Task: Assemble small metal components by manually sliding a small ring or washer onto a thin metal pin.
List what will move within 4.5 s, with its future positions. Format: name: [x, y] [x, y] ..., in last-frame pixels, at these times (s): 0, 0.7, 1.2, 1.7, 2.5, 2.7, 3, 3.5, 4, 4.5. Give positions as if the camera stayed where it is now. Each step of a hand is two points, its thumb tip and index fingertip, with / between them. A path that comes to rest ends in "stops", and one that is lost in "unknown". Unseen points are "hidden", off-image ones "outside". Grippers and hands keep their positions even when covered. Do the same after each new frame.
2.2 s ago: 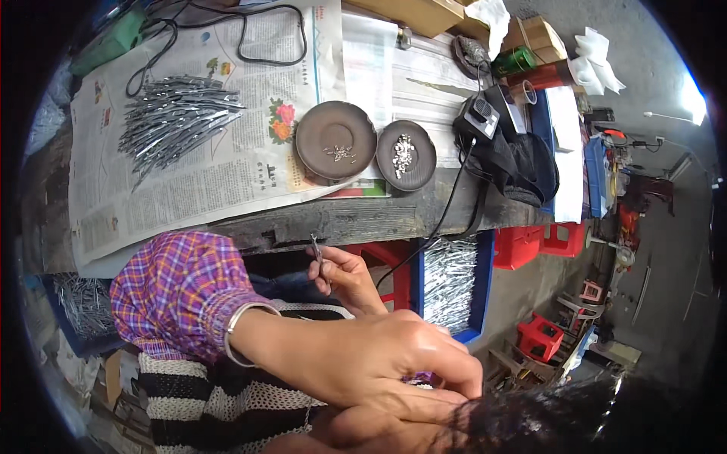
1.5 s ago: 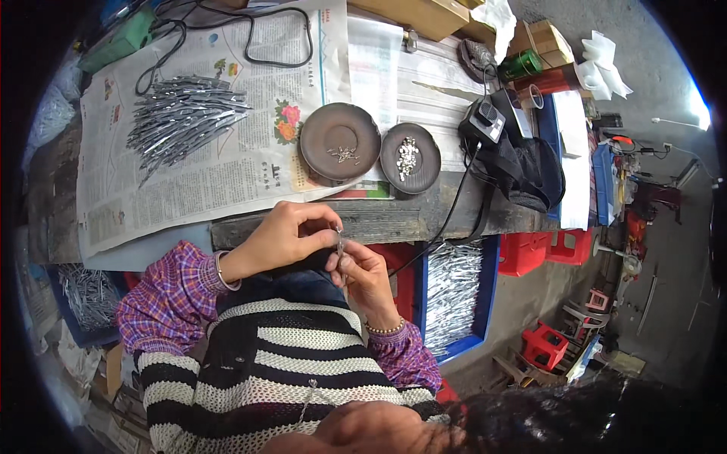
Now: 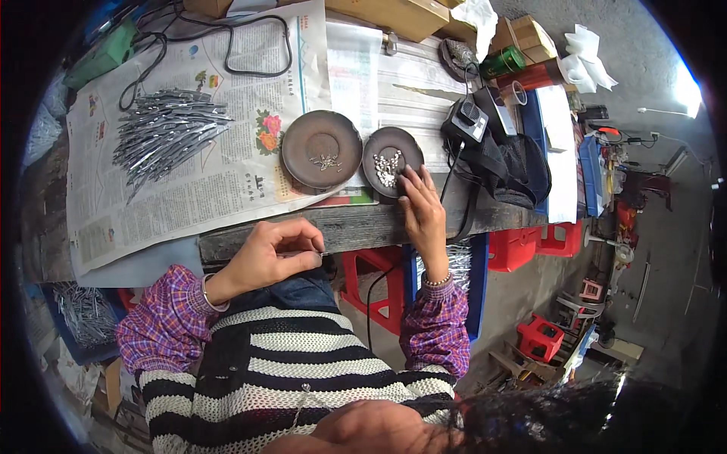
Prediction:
thin metal pin: [316, 252] [316, 243] [317, 236] [330, 238] [318, 239] stops
left hand: [316, 264]/[319, 250] [314, 258]/[318, 243] [309, 245]/[319, 229] [316, 253]/[326, 237] [308, 247]/[318, 237] [306, 246]/[318, 235] [307, 246]/[318, 236] [308, 246]/[318, 235] stops
right hand: [406, 199]/[404, 179] [399, 209]/[402, 200] [323, 246]/[329, 238] [333, 241]/[343, 238] [327, 240]/[326, 237] [327, 241]/[324, 239] [332, 239]/[330, 239] [341, 232]/[340, 228] [327, 244]/[321, 254] [329, 244]/[325, 241]

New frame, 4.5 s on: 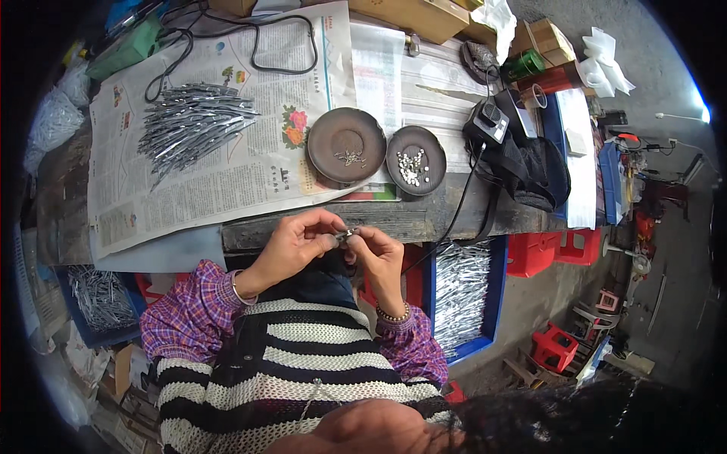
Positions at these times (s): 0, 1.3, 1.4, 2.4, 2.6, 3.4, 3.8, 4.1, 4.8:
thin metal pin: [341, 235] [244, 188] [242, 189] [242, 186] [242, 186] [240, 197] [248, 197] [262, 191] [273, 187]
thin metal pin: hidden hidden hidden hidden hidden [219, 153] [216, 162] [221, 161] [221, 171]
left hand: [334, 240]/[340, 231] [219, 195]/[226, 186] [220, 195]/[226, 186] [159, 184]/[157, 177] [157, 180]/[156, 173] [197, 157]/[195, 146] [201, 172]/[201, 164] [202, 171]/[201, 163] [209, 176]/[211, 166]
right hand: [350, 239]/[346, 236] [418, 183]/[428, 165] [423, 180]/[434, 160] [370, 247]/[355, 229] [342, 253]/[330, 238] [266, 198]/[247, 179] [274, 209]/[259, 185] [280, 216]/[268, 193] [412, 192]/[419, 173]

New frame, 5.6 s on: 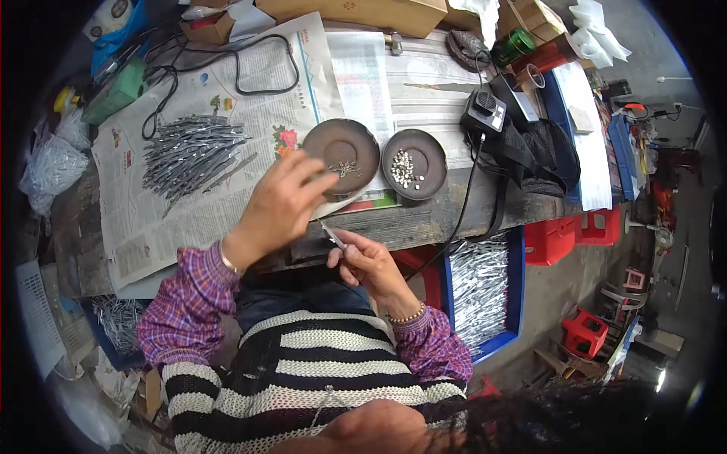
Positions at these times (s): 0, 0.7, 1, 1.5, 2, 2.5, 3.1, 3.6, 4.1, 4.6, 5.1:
thin metal pin: [337, 241] [349, 241] [350, 242] [344, 250] [344, 248] [337, 254] [330, 263] [335, 249] [328, 251] stops
left hand: [316, 209]/[332, 186] [304, 182]/[311, 178] [300, 188]/[301, 181] [264, 214]/[269, 208] [262, 235]/[265, 229] [279, 238]/[281, 232] [314, 242]/[315, 237] [310, 240]/[311, 235] [311, 249]/[312, 243] stops
right hand: [347, 250]/[325, 235] [356, 251]/[341, 240] [356, 249]/[343, 240] [349, 256]/[341, 250] [349, 252]/[335, 247] [341, 252]/[324, 248] unknown

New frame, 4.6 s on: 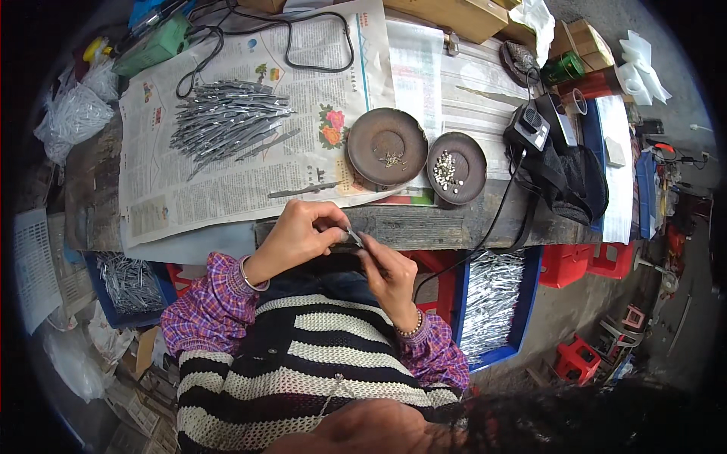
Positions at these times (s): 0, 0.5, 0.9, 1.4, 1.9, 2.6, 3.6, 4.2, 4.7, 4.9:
thin metal pin: [356, 238] [357, 238] [357, 238] [358, 242] [361, 260] [345, 246] [350, 241] [345, 239] [354, 233] [353, 237]
left hand: [342, 235]/[344, 230] [342, 234]/[343, 230] [344, 235]/[344, 231] [346, 239]/[346, 235] [348, 247]/[352, 237] [341, 246]/[344, 234] [352, 249]/[353, 238] [352, 247]/[357, 234] [353, 241]/[362, 227] [352, 244]/[361, 229]
right hand: [363, 253]/[363, 234] [365, 251]/[365, 234] [361, 253]/[362, 237] [360, 256]/[360, 236] [363, 262]/[349, 252] [385, 251]/[384, 235] [455, 211]/[461, 193] [454, 208]/[459, 198] [379, 240]/[379, 234] [377, 241]/[374, 234]

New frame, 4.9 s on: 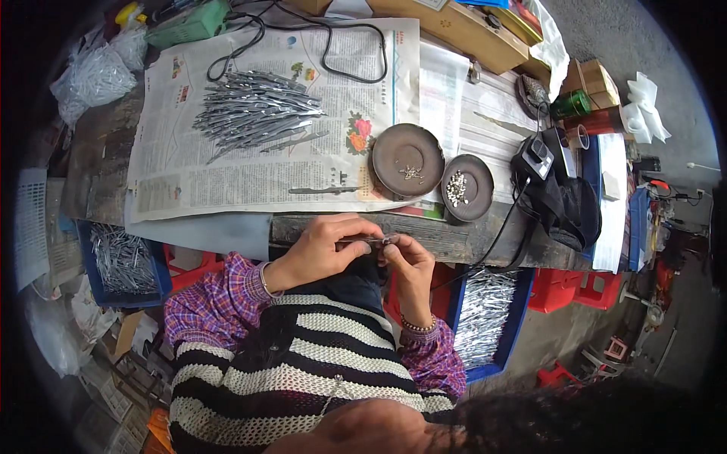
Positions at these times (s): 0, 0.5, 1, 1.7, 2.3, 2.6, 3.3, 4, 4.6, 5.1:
thin metal pin: [366, 241] [372, 242] [380, 244] [383, 248] [378, 249] [376, 245] [374, 244] [376, 249] stops
left hand: [366, 247]/[376, 234] [368, 249]/[380, 238] [368, 246]/[386, 236] [374, 258]/[389, 247] [368, 250]/[384, 243] [369, 249]/[378, 240] [367, 249]/[376, 239] [367, 254]/[378, 245] stops
right hand: [387, 248]/[384, 240] [386, 248]/[382, 241] [389, 246]/[384, 240] [389, 252]/[389, 246] [384, 252]/[382, 251] [398, 245]/[395, 237] [397, 245]/[396, 243] [389, 251]/[381, 256] [394, 252]/[397, 247] [383, 258]/[385, 257]

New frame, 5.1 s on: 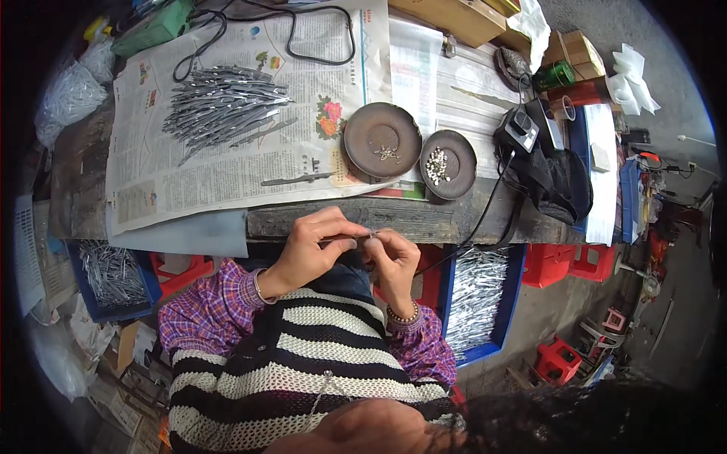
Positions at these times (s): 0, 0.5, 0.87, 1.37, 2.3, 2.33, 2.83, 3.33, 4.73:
thin metal pin: [360, 237] [362, 239] [354, 230] [317, 176] [301, 174] stops
thin metal pin: [264, 132] [264, 132] [264, 132] [264, 132] [267, 145] [269, 144] [356, 238] [372, 234] [364, 234]
left hand: [350, 245]/[363, 233] [349, 244]/[361, 234] [347, 238]/[358, 224] [306, 180]/[314, 171] [244, 149]/[244, 145] [244, 149]/[244, 145] [345, 226]/[354, 219] [343, 168]/[367, 147] [350, 225]/[355, 218]
right hand: [365, 244]/[367, 243] [369, 239]/[364, 248] [372, 236]/[363, 244] [362, 245]/[357, 247] [352, 247]/[345, 246] [353, 247]/[346, 245] [370, 243]/[346, 235] [375, 243]/[359, 234] [367, 245]/[362, 226]

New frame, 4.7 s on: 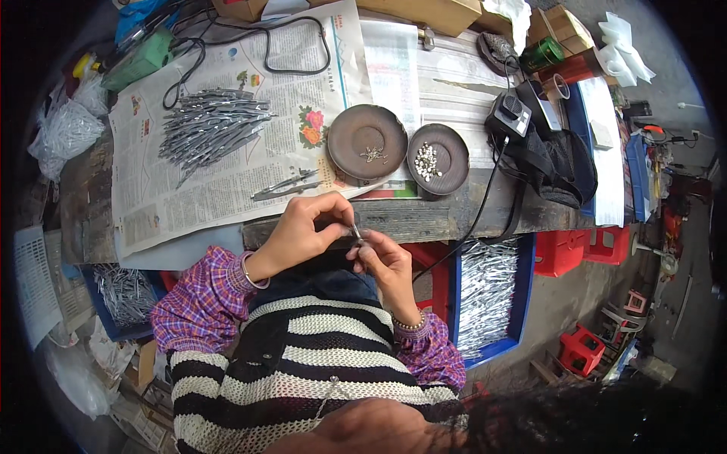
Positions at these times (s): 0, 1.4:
thin metal pin: [359, 238] [337, 226]
right hand: [363, 248]/[357, 230] [409, 221]/[413, 207]

